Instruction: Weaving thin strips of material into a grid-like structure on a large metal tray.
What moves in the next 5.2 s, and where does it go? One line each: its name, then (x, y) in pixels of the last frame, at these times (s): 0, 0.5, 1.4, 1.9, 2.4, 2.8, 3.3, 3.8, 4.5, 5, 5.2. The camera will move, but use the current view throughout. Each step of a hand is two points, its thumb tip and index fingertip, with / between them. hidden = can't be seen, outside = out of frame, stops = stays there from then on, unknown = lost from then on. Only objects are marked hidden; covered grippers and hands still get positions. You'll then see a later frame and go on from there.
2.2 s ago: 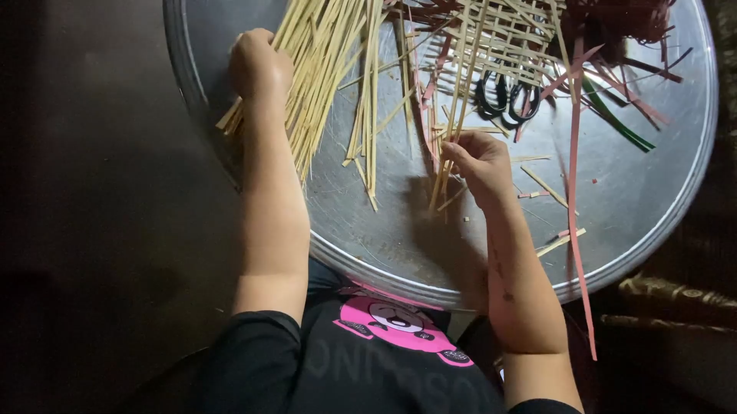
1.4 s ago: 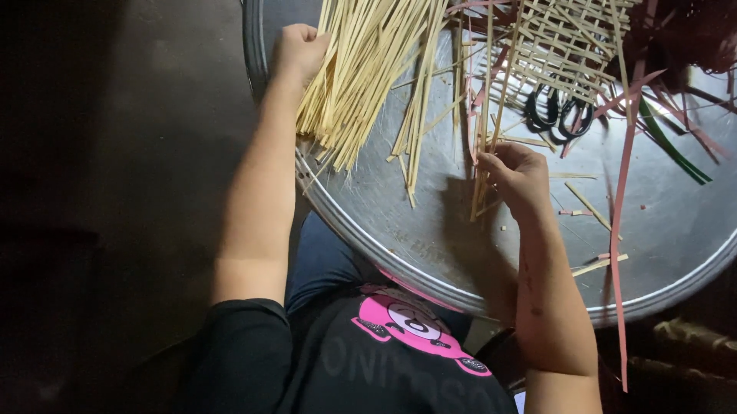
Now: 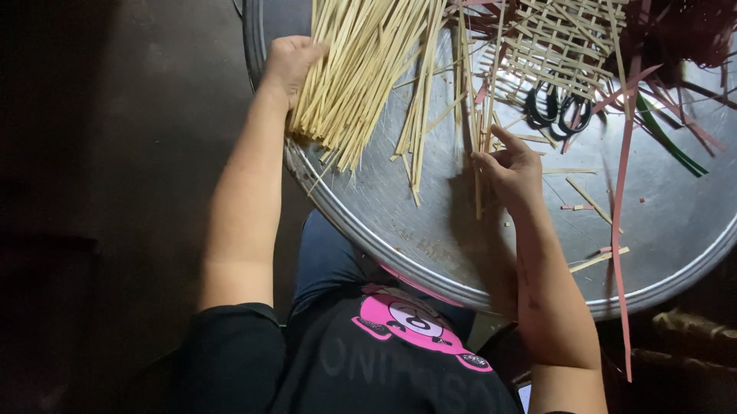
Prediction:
large bundle of pale bamboo strips: (357, 71) (357, 67) (351, 73) (359, 72) (347, 59) stops
thin flexible bamboo strip: (493, 80) (492, 71) (571, 84) (545, 87) (524, 91) (527, 80) (517, 78) (514, 77) (514, 82) (524, 82) (522, 84)
left hand: (330, 44)/(326, 47) (321, 49)/(318, 39) (298, 43)/(310, 29) (344, 41)/(336, 28) (467, 128)/(452, 124) (476, 124)/(466, 121) (473, 123)/(461, 122) (472, 126)/(460, 124) (483, 136)/(457, 132) (477, 128)/(458, 131) (480, 136)/(458, 135)
right hand: (475, 153)/(491, 126) (474, 150)/(491, 125) (507, 139)/(503, 126) (504, 133)/(502, 130) (503, 132)/(503, 134) (503, 131)/(503, 131) (494, 136)/(494, 134) stops

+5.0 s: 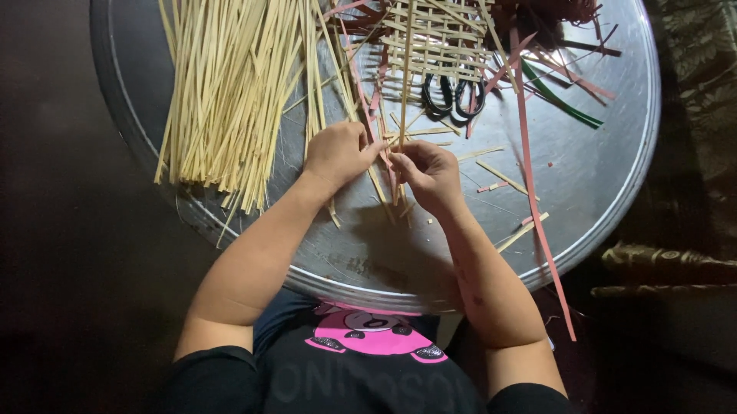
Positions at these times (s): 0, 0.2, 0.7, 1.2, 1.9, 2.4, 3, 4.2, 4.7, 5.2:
thin flexible bamboo strip: (405, 92) (405, 95) (420, 95) (417, 93) (405, 92) (410, 87) (424, 84) (372, 139) (367, 104) (383, 148)
long pale bamboo strip: (351, 106) (351, 106) (351, 106) (351, 106) (351, 106) (387, 124) (382, 149) (375, 172) stops
left hand: (378, 144)/(361, 149) (383, 151)/(362, 154) (379, 151)/(369, 158) (334, 119)/(330, 118) (300, 92)/(300, 95) (336, 96)/(324, 64) (344, 94)/(355, 82) (331, 85)/(347, 60) (279, 74)/(317, 54) (282, 79)/(320, 72)
right hand: (392, 155)/(391, 153) (391, 154)/(392, 151) (396, 151)/(406, 120) (392, 155)/(403, 121) (389, 155)/(391, 135) (397, 152)/(391, 141) (402, 148)/(407, 127) (430, 184)/(416, 185) (519, 118)/(505, 114) (499, 116)/(486, 95)

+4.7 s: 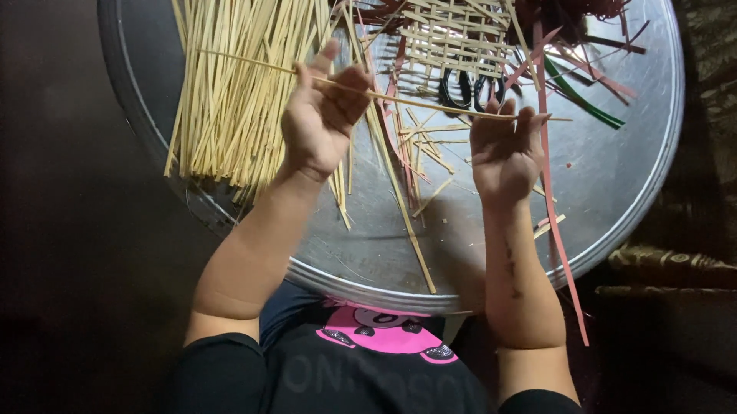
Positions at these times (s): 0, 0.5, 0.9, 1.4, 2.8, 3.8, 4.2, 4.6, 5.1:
thin flexible bamboo strip: (386, 98) (399, 143) (414, 167) (415, 182) hidden hidden hidden (430, 45) hidden
long pale bamboo strip: (389, 167) (389, 167) (389, 167) (389, 167) (389, 167) (389, 167) (389, 167) (398, 160) (431, 132)
pale bamboo strip: hidden hidden hidden hidden hidden hidden hidden (363, 75) (376, 81)
left hand: (297, 64)/(336, 44) (298, 69)/(338, 63) (343, 81)/(372, 75) (361, 94)/(372, 79) (278, 47)/(258, 23) (269, 125)/(268, 133) (371, 132)/(343, 125) (365, 114)/(357, 113) (391, 116)/(385, 103)
right hand: (542, 117)/(528, 112) (522, 114)/(508, 91) (526, 114)/(541, 97) (498, 114)/(508, 92) (549, 109)/(542, 114) (463, 123)/(470, 101) (417, 154)/(424, 146) (395, 189)/(397, 174) (430, 167)/(431, 139)

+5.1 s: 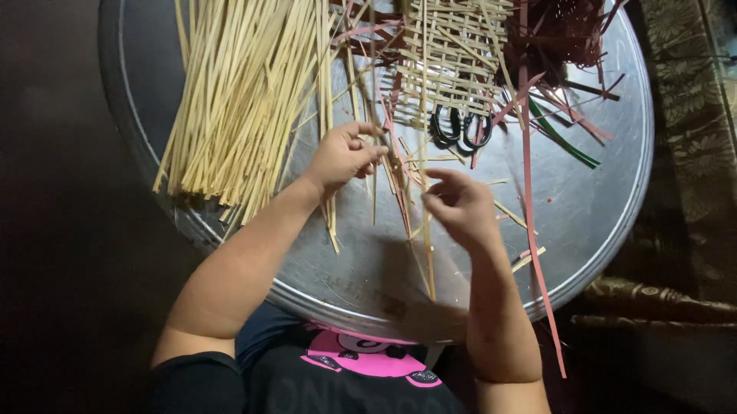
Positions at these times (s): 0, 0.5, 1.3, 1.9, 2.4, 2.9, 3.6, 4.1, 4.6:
thin flexible bamboo strip: hidden hidden hidden (470, 88) (459, 105) hidden hidden hidden hidden
long pale bamboo strip: (424, 167) (431, 156) (443, 156) (443, 157) (443, 157) (443, 157) (443, 157) (435, 160) (458, 148)
pale bamboo strip: (373, 115) (413, 143) (391, 133) (358, 111) (265, 80) (267, 84) (349, 135) stops
left hand: (385, 149)/(381, 136) (413, 195)/(410, 186) (394, 169)/(392, 161) (369, 125)/(368, 116) (267, 74)/(272, 72) (266, 70)/(274, 71) (352, 127)/(356, 134) (374, 157)/(369, 157) (367, 149)/(355, 151)
right hand: (422, 201)/(423, 174) (424, 177)/(427, 162) (419, 182)/(425, 167) (463, 161)/(471, 151) (375, 200)/(381, 189) (340, 204)/(342, 203) (379, 188)/(383, 170) (415, 196)/(431, 187) (443, 166)/(451, 161)

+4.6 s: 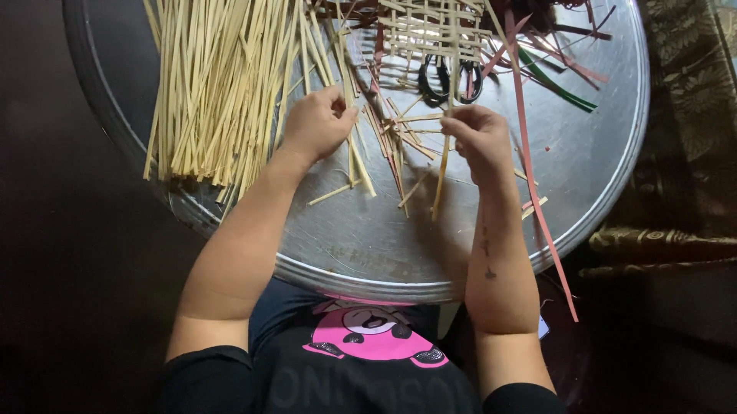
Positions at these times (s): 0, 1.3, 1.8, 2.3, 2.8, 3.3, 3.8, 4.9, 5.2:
long pale bamboo strip: (450, 101) (412, 106) (426, 102) (401, 96) (375, 89) (348, 83) (360, 99) (348, 95) (346, 97)
flat pale bamboo strip: hidden hidden hidden hidden (365, 109) (391, 146) (386, 129) (395, 134) (399, 141)
left hand: (357, 112)/(345, 116) (357, 96)/(353, 82) (338, 108)/(323, 111) (326, 108)/(316, 112) (314, 107)/(317, 112) (364, 108)/(354, 84) (374, 114)/(372, 97) (356, 93)/(357, 78) (352, 90)/(352, 78)
right hand: (436, 119)/(444, 114) (403, 129)/(402, 121) (417, 120)/(427, 99) (358, 156)/(367, 135) (383, 159)/(378, 136) (388, 158)/(386, 134) (382, 156)/(380, 151) (388, 165)/(397, 133) (402, 153)/(400, 126)

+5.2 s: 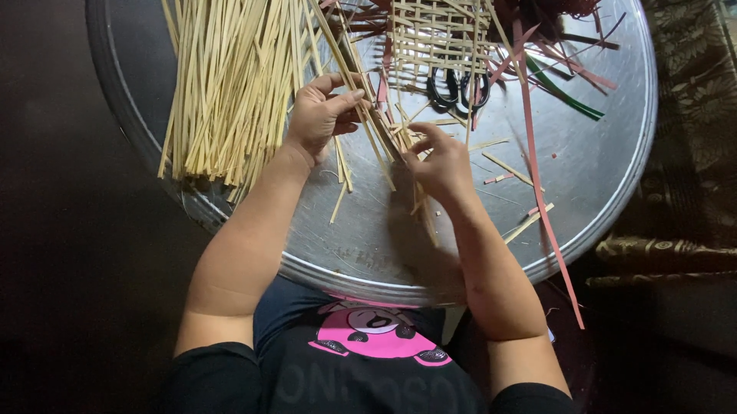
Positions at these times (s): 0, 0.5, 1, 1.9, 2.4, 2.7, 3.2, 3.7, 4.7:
long pale bamboo strip: (355, 98) (370, 112) (329, 85) (366, 101) (407, 142) (408, 157) stops
narrow pale bamboo strip: (362, 90) (375, 106) (325, 71) (368, 83) (432, 139) (434, 164) stops
flat pale bamboo strip: (405, 144) (486, 101) (487, 117) stops
short pink strip: hidden hidden (373, 104) (348, 80) stops
left hand: (361, 92)/(361, 80) (377, 107)/(379, 98) (325, 62)/(322, 47) (376, 107)/(374, 90) (412, 166)/(416, 145) (411, 184)/(403, 128) (359, 122)/(368, 127) (316, 121)/(298, 128) (296, 102)/(296, 111)
right hand: (409, 154)/(407, 128) (500, 102)/(511, 95) (390, 157)/(395, 145) (380, 133)/(381, 126) (415, 209)/(425, 177) (424, 246)/(428, 216) (440, 239)/(449, 219) (431, 125)/(438, 117) (429, 139)/(432, 129)

